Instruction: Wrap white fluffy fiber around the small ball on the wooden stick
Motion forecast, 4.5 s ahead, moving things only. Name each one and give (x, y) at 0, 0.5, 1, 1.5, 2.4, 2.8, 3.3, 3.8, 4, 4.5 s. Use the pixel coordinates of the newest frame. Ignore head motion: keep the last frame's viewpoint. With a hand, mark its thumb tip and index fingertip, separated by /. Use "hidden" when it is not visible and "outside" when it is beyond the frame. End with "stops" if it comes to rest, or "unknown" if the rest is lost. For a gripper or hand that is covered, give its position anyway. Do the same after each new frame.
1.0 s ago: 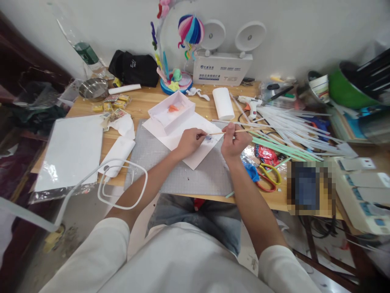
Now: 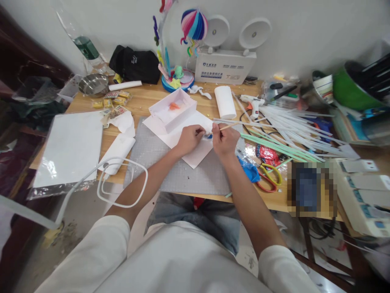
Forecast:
thin wooden stick: (223, 129) (227, 128) (230, 129) (231, 130) (232, 128) (230, 129) (230, 129) (229, 130) (232, 130) (226, 119)
white fiber tuft: hidden hidden hidden hidden hidden hidden (175, 90) (180, 93) (180, 91) (209, 122)
left hand: (204, 132)/(206, 134) (200, 134)/(204, 132) (170, 98)/(174, 99) (182, 103)/(183, 103) (179, 100)/(181, 102) (176, 86)/(177, 89) (172, 93)/(173, 94) (176, 95)/(173, 92) (178, 91)/(176, 90) (213, 122)/(206, 123)
right hand: (215, 124)/(215, 136) (222, 120)/(217, 132) (228, 120)/(219, 132) (228, 120)/(219, 132) (230, 120)/(220, 132) (228, 121)/(219, 133) (227, 121)/(219, 133) (227, 121)/(218, 133) (229, 121)/(220, 133) (205, 127)/(212, 124)

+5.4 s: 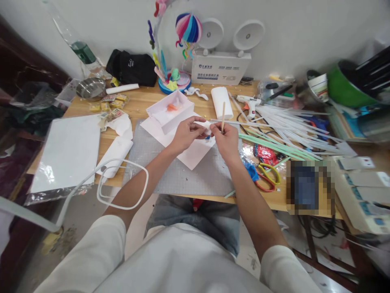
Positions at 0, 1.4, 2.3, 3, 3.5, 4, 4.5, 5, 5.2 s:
thin wooden stick: (223, 119) (226, 127) (230, 128) (228, 130) (227, 130) (218, 120) (228, 122) (232, 129) (232, 129)
white fiber tuft: (207, 125) (208, 132) (207, 132) (206, 133) (205, 132) (203, 130) hidden hidden hidden
left hand: (207, 129)/(205, 123) (204, 139)/(208, 138) (205, 135)/(206, 135) (205, 134)/(206, 134) (205, 133)/(206, 134) (199, 130)/(204, 130) (205, 137)/(205, 132) (173, 103)/(177, 103) (176, 104)/(182, 101)
right hand: (210, 125)/(210, 130) (225, 118)/(218, 129) (224, 119)/(218, 130) (220, 122)/(216, 134) (219, 123)/(216, 135) (207, 115)/(210, 130) (224, 112)/(218, 127) (229, 118)/(220, 134) (231, 117)/(221, 134)

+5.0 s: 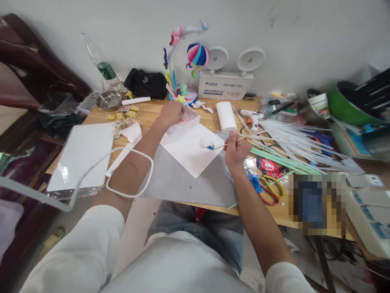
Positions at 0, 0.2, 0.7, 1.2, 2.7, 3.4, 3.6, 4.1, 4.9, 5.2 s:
thin wooden stick: (235, 141) (235, 141) (236, 140) (231, 139) (215, 151) (218, 139) (218, 138) (223, 137) (232, 135) (231, 135)
white fiber tuft: hidden hidden (186, 108) (214, 134) (208, 145) (209, 143) (208, 142) (205, 142) hidden hidden
left hand: (180, 114)/(184, 114) (183, 116)/(188, 113) (182, 109)/(186, 108) (214, 141)/(210, 132) (210, 136)/(209, 147) (207, 147)/(208, 145) (209, 142)/(206, 142) (206, 144)/(203, 143) (208, 155)/(210, 154) (211, 152)/(214, 151)
right hand: (232, 131)/(224, 144) (234, 130)/(225, 144) (233, 131)/(224, 144) (225, 129)/(222, 137) (211, 146)/(207, 146) (213, 142)/(212, 143) (213, 142)/(214, 144) unknown

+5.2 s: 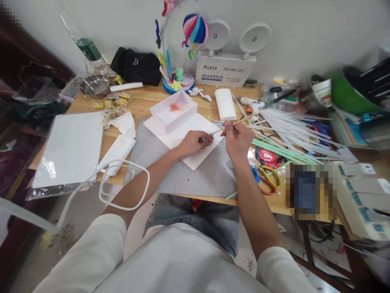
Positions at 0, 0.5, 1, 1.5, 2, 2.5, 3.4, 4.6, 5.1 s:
left hand: (210, 143)/(213, 143) (209, 137)/(212, 136) (210, 135)/(212, 135) (211, 134)/(213, 134) (207, 134)/(213, 132) (207, 134)/(212, 132) (209, 135)/(212, 132) (182, 102)/(182, 104) (187, 104)/(188, 106)

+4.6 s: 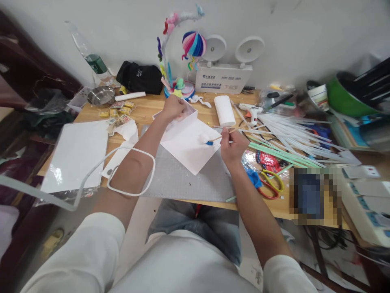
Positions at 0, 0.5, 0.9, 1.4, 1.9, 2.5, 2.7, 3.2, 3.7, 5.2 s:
left hand: (183, 109)/(183, 111) (187, 111)/(188, 112) (179, 98)/(180, 99) (207, 139)/(206, 141) (208, 148)/(208, 144) (212, 138)/(211, 135) (213, 138)/(212, 135) (213, 138)/(212, 134) (207, 133)/(211, 133) (168, 124)/(166, 123)

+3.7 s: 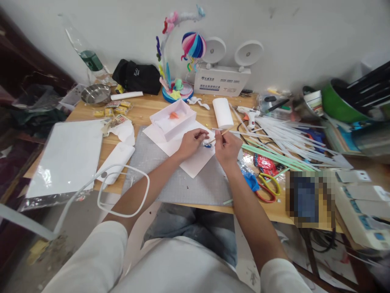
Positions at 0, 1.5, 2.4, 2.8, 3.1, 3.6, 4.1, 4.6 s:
thin wooden stick: (222, 134) (231, 139) (227, 140) (228, 139) (229, 138) (230, 138) (230, 139) (225, 142)
left hand: (205, 136)/(209, 136) (165, 126)/(164, 125) (160, 114)/(161, 115) (198, 140)/(200, 141) (206, 151)/(208, 152) (205, 156)/(206, 157) (206, 147)/(205, 148) (205, 145)/(205, 147)
right hand: (217, 132)/(217, 143) (223, 137)/(219, 145) (223, 136)/(218, 145) (225, 134)/(221, 143) (226, 133)/(221, 143) (227, 133)/(222, 144) (229, 134)/(224, 144) (220, 138)/(217, 146)

